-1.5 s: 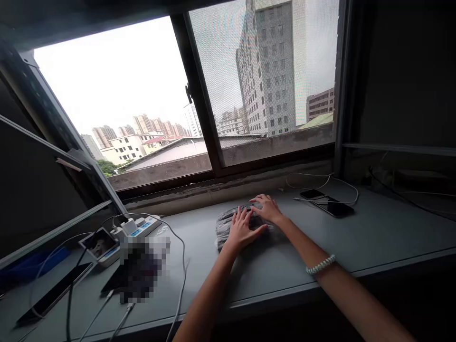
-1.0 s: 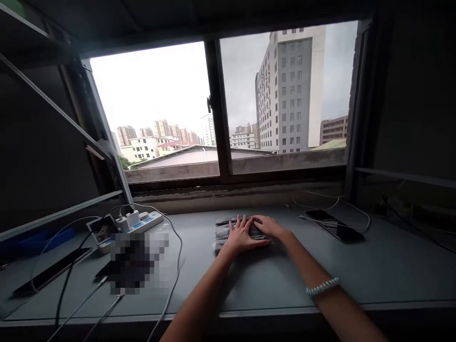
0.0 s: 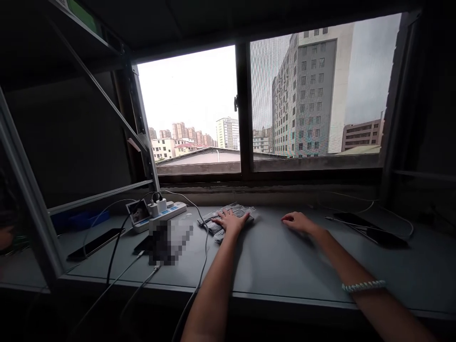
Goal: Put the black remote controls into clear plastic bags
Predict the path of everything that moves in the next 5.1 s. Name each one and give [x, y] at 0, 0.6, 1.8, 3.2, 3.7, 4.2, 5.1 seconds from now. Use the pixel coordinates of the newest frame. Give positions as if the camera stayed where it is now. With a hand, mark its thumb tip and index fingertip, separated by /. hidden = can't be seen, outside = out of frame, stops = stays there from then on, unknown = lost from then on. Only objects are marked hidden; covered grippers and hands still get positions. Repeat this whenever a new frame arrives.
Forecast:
black remote control: hidden [232, 226] [249, 226] [248, 224] [249, 224] [253, 221] [298, 205]
clear plastic bag: hidden [234, 224] [254, 224] [253, 222] [253, 222] [256, 220] [253, 213]
left hand: [249, 212]/[232, 211] [253, 215]/[243, 212] [273, 225]/[262, 220] [271, 220]/[258, 219] [273, 220]/[259, 219] [275, 220]/[265, 215] [264, 212]/[258, 211]
right hand: [284, 221]/[280, 222] [285, 222]/[280, 222] [279, 224]/[281, 222] [278, 208]/[282, 213] [272, 214]/[272, 217] [274, 212]/[275, 218] [312, 197]/[308, 196]

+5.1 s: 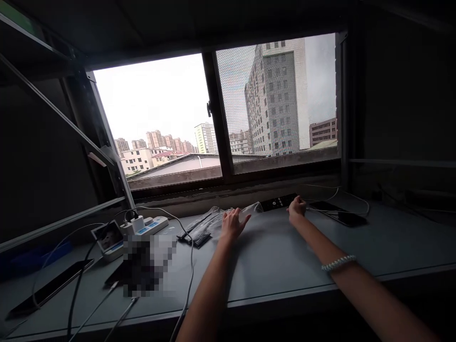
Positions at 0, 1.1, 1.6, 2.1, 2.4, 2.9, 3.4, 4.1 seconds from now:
black remote control: [207, 234] [207, 234] [207, 234] [207, 234] [208, 233] [210, 233] [213, 235] [226, 219]
clear plastic bag: [238, 218] [247, 228] stops
clear plastic bag: [211, 229] [211, 229] [211, 229] [211, 229] [214, 227] [214, 228] [218, 229] [232, 215]
left hand: [248, 215]/[243, 214] [252, 217]/[249, 222] [250, 224]/[246, 218] [224, 220]/[218, 211] [225, 222]/[218, 216] [226, 221]/[222, 218] [231, 224]/[223, 218] [241, 216]/[243, 204]
right hand: [289, 193]/[286, 193] [279, 214]/[283, 210] [255, 228]/[256, 226] [256, 231]/[256, 228] [256, 231]/[256, 228] [257, 230]/[255, 229] [258, 229]/[255, 229] [259, 208]/[259, 207]

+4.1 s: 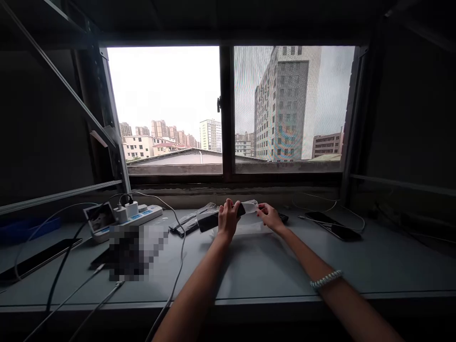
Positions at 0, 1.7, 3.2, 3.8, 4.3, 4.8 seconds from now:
black remote control: [222, 216] [271, 206] [265, 214] [262, 211] stops
clear plastic bag: [229, 213] [240, 212] [243, 229] [239, 230] stops
left hand: [237, 215]/[240, 203] [247, 216]/[240, 211] [254, 225]/[250, 223] [251, 221]/[248, 224] stops
right hand: [256, 209]/[255, 209] [290, 197]/[282, 197] [267, 213]/[266, 213] [255, 222]/[254, 222] [255, 218]/[254, 222] [253, 226]/[252, 224]

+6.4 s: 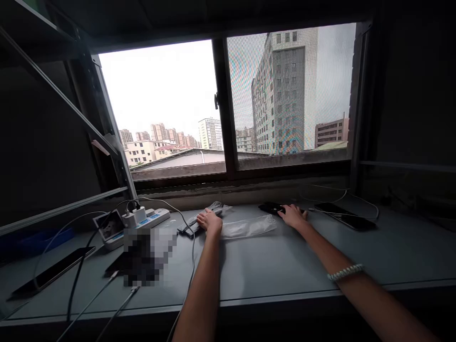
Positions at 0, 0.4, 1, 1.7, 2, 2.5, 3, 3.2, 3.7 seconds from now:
black remote control: [202, 225] [205, 223] [223, 201] [238, 210] [238, 209] [239, 209] [241, 208] [241, 208] [248, 205]
clear plastic bag: [208, 220] [211, 219] [229, 199] [245, 207] stops
left hand: [211, 220]/[208, 213] [211, 220]/[209, 213] [227, 204]/[229, 192] [255, 211]/[248, 200] [255, 211]/[248, 201] [255, 212]/[250, 201] [258, 213]/[254, 200] [256, 213]/[253, 200] [248, 212]/[247, 201]
right hand: [279, 211]/[282, 207] [282, 211]/[286, 210] [277, 199]/[277, 198] [274, 195]/[270, 199] [274, 195]/[268, 200] [270, 201]/[264, 205] [266, 203]/[266, 206] [264, 204]/[264, 207] [268, 201]/[266, 204]

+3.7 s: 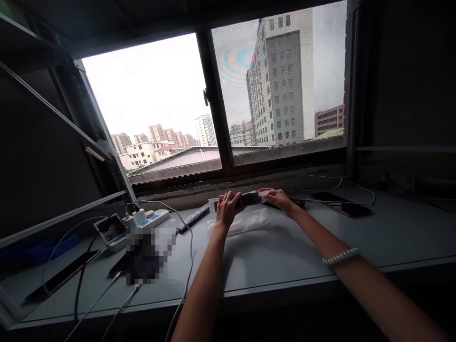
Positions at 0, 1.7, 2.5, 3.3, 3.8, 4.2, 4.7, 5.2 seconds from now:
black remote control: [242, 200] [277, 200] [288, 204] stops
clear plastic bag: [239, 200] [240, 216] [241, 219] stops
left hand: [243, 207]/[242, 196] [241, 211]/[241, 206] [256, 219]/[259, 210] [265, 218]/[262, 210] [264, 218]/[265, 210] [264, 216]/[270, 218] [239, 212]/[238, 217] [215, 212]/[208, 207]
right hand: [261, 195]/[261, 198] [273, 194]/[276, 188] [267, 208]/[264, 199] [270, 207]/[266, 201] [269, 198]/[265, 198] [260, 208]/[257, 210] [261, 213]/[259, 215] [261, 214]/[258, 214]

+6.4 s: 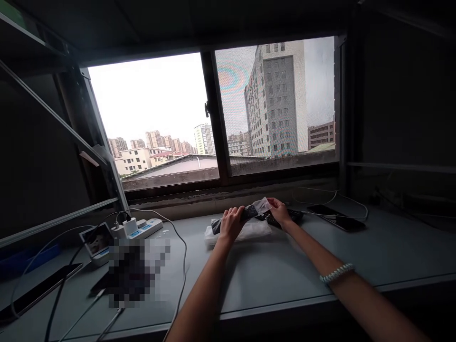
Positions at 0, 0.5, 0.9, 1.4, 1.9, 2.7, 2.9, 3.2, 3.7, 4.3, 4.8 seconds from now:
black remote control: [233, 219] [231, 219] [236, 218] [237, 220] [237, 219] [240, 211] [242, 213] [243, 212] [246, 211] [285, 205] [276, 208]
clear plastic bag: [240, 215] [238, 216] [241, 216] [241, 219] [241, 218] [237, 212] [238, 214] [239, 214] [239, 212] [236, 213] [238, 236]
left hand: [247, 220]/[244, 210] [249, 220]/[243, 211] [253, 223]/[249, 210] [255, 224]/[250, 212] [254, 223]/[250, 211] [246, 217]/[240, 207] [248, 219]/[242, 209] [250, 218]/[244, 207] [248, 216]/[239, 211] [233, 203]/[230, 216] [266, 243]/[259, 226]
right hand: [265, 200]/[264, 202] [265, 203]/[260, 206] [259, 211]/[261, 217] [259, 212]/[256, 214] [258, 214]/[258, 219] [264, 204]/[261, 203] [260, 206]/[259, 206] [260, 206]/[257, 207] [262, 202]/[262, 203] [305, 198]/[301, 197] [298, 200]/[295, 199]

